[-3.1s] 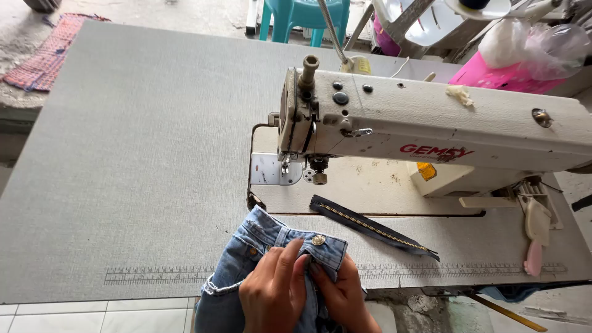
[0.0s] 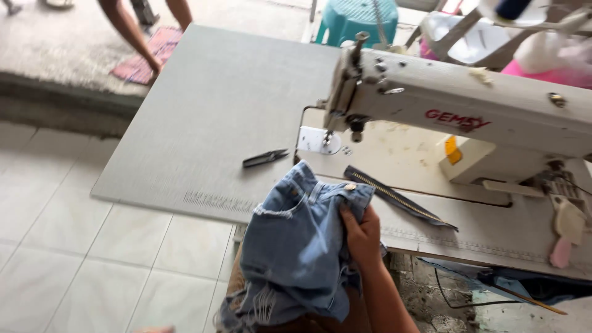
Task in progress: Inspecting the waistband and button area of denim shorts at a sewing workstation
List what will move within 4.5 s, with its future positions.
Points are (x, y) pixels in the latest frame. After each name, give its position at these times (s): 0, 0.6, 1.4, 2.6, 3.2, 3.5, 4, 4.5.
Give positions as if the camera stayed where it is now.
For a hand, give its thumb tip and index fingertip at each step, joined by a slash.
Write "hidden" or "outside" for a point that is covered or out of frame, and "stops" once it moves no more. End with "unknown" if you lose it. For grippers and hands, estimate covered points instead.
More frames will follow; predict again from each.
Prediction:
light blue denim shorts: (298, 248) (305, 224) (329, 210) (328, 214) (314, 208) stops
black thread snips: (265, 158) (265, 158) hidden (324, 195) hidden hidden hidden hidden
left hand: (174, 318)/(175, 296) (279, 155)/(284, 124) (350, 184)/(356, 176) (333, 176)/(339, 168) (337, 199)/(337, 188) (336, 198)/(335, 188) (337, 199)/(335, 189) (340, 194)/(339, 189)
right hand: (343, 206)/(341, 200) (348, 210)/(343, 206) (353, 199)/(355, 192) (344, 208)/(344, 198) (343, 212)/(340, 205) stops

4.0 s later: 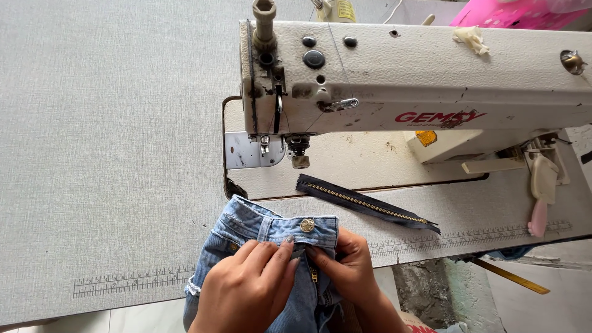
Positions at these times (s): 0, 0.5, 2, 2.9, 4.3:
light blue denim shorts: (268, 268) (269, 268) (267, 269) (269, 269) (267, 290)
left hand: (298, 258)/(292, 240) (301, 248)/(298, 239) (297, 261)/(293, 246) (299, 267)/(293, 252) (303, 272)/(292, 257)
right hand: (309, 249)/(305, 238) (310, 245)/(307, 237) (315, 256)/(311, 250) (315, 253)/(311, 251) (315, 249)/(311, 243)

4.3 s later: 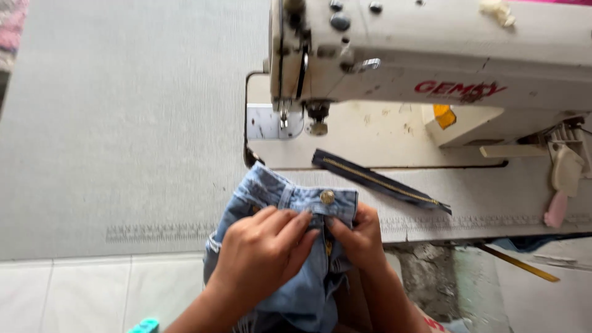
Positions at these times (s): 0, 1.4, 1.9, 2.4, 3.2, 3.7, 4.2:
light blue denim shorts: (282, 248) (286, 260) (289, 247) (286, 248) (285, 240) stops
black thread snips: hidden (291, 220) (302, 224) (307, 228) (315, 224) stops
left hand: (318, 229)/(308, 216) (308, 215)/(307, 200) (315, 219)/(312, 209) (317, 228)/(313, 217) (319, 225)/(314, 214) stops

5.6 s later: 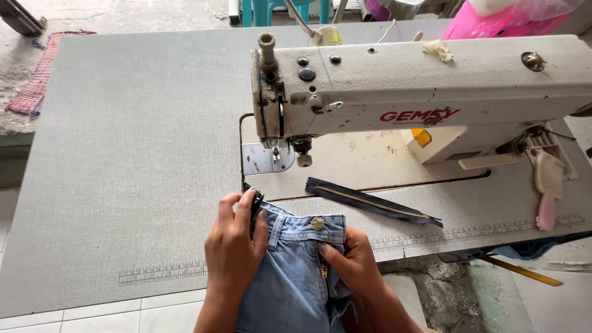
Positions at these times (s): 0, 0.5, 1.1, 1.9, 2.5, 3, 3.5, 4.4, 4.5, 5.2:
light blue denim shorts: (291, 268) (290, 264) (290, 265) (279, 269) (279, 271) (278, 276) stops
black thread snips: (255, 205) (257, 206) (258, 204) (283, 228) (305, 250) (303, 255) (304, 255) (303, 253) (303, 254) hidden
left hand: (262, 214)/(253, 193) (261, 213)/(254, 193) (262, 212)/(255, 192) (296, 244)/(294, 219) (308, 252)/(303, 245) stops

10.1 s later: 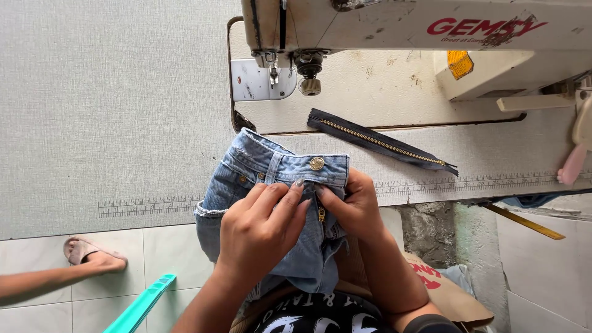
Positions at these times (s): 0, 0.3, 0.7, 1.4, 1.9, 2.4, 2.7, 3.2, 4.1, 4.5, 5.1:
light blue denim shorts: (275, 213) (276, 212) (278, 210) (280, 215) (279, 222) (276, 230) (279, 224) (282, 205) (279, 205) (276, 200) (275, 200)
black thread snips: hidden (309, 188) (294, 192) (284, 201) (287, 199) (290, 197) (293, 195) (302, 188) (310, 193) (313, 192) (310, 187)
left hand: (307, 198)/(302, 186) (310, 190)/(305, 186) (306, 182)/(303, 179) (310, 188)/(306, 186) (304, 189)/(316, 183) (297, 194)/(304, 183) (309, 191)/(312, 183) (300, 187)/(316, 170) (314, 198)/(308, 181) (315, 196)/(308, 181) (310, 194)/(304, 180)
right hand: (319, 187)/(315, 183) (321, 189)/(316, 183) (323, 190)/(316, 180) (329, 197)/(323, 189) (323, 201)/(319, 191) (317, 207)/(312, 196) (324, 205)/(310, 194) (335, 182)/(321, 163) (330, 190)/(330, 180) stops

